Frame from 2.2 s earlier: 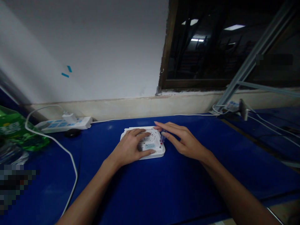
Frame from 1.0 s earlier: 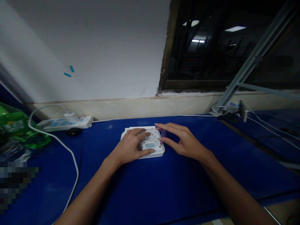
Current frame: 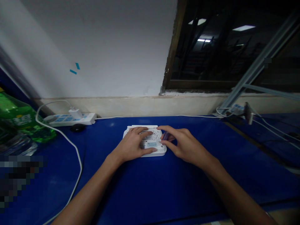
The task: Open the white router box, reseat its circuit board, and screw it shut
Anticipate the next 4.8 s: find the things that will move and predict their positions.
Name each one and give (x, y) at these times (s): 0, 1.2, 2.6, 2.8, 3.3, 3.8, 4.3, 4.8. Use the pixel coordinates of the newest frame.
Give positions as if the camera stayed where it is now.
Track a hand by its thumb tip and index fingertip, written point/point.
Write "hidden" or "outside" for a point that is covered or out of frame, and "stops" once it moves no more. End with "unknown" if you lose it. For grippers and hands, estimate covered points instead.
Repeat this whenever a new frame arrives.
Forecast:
small blue and red screwdriver: (165, 137) (163, 142) (165, 140) (168, 127) (159, 126) (158, 121) (160, 123) (159, 123)
right hand: (163, 142)/(156, 128) (164, 142)/(163, 141) (170, 141)/(166, 145) (173, 126)/(167, 130) (163, 126)/(158, 128) (157, 125)/(151, 119) (163, 121)/(157, 111) (160, 118)/(155, 110)

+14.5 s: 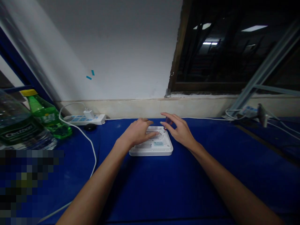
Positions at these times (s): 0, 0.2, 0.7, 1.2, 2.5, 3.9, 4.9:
left hand: (159, 132)/(155, 124) (161, 142)/(155, 129) (160, 152)/(155, 130) (161, 152)/(156, 132) (162, 150)/(157, 130) (160, 140)/(157, 129) (163, 153)/(157, 130)

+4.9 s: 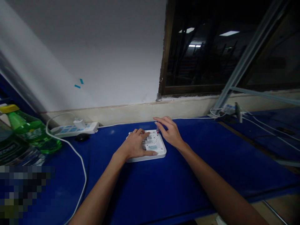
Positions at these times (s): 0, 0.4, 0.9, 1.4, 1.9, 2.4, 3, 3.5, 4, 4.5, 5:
white router box: (146, 146) (146, 145) (146, 145) (146, 146) (145, 145) (145, 145) (145, 145) (146, 144) (143, 130) (147, 132) (148, 138)
small blue and red screwdriver: (157, 128) (158, 129) (159, 129) (157, 129) (157, 128) (158, 126) (159, 127) (172, 117) (167, 131) (167, 135) (167, 135)
left hand: (157, 156)/(151, 134) (157, 156)/(151, 133) (157, 156)/(151, 133) (157, 156)/(151, 134) (157, 156)/(152, 133) (157, 156)/(152, 134) (157, 156)/(152, 135) (157, 160)/(156, 130) (145, 125)/(125, 113) (142, 139)/(133, 115) (141, 152)/(139, 128)
right hand: (157, 124)/(153, 119) (156, 125)/(154, 121) (157, 125)/(154, 120) (158, 124)/(152, 118) (158, 124)/(153, 117) (157, 129)/(154, 117) (156, 129)/(155, 119) (166, 120)/(174, 110) (165, 136)/(167, 135) (165, 140)/(165, 137) (166, 138)/(164, 136)

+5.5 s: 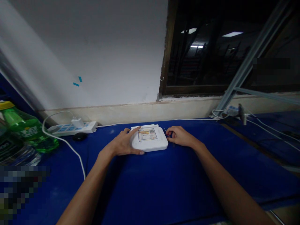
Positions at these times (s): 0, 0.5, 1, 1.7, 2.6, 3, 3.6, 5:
white router box: (148, 138) (148, 138) (148, 138) (148, 138) (148, 138) (149, 137) (158, 128) (142, 138)
small blue and red screwdriver: (169, 134) (170, 139) (170, 139) (170, 139) (170, 139) (172, 136) (175, 133) (169, 124)
left hand: (143, 154)/(140, 126) (131, 130)/(130, 134) (131, 130)/(131, 135) (133, 130)/(131, 135) (140, 132)/(138, 131) (161, 154)/(156, 132) (168, 133)/(157, 106) (137, 136)/(138, 134)
right hand: (168, 139)/(167, 136) (164, 130)/(173, 136) (162, 134)/(170, 139) (162, 134)/(169, 139) (168, 130)/(170, 127) (170, 137)/(167, 135) (174, 140)/(170, 136) (167, 127)/(165, 124)

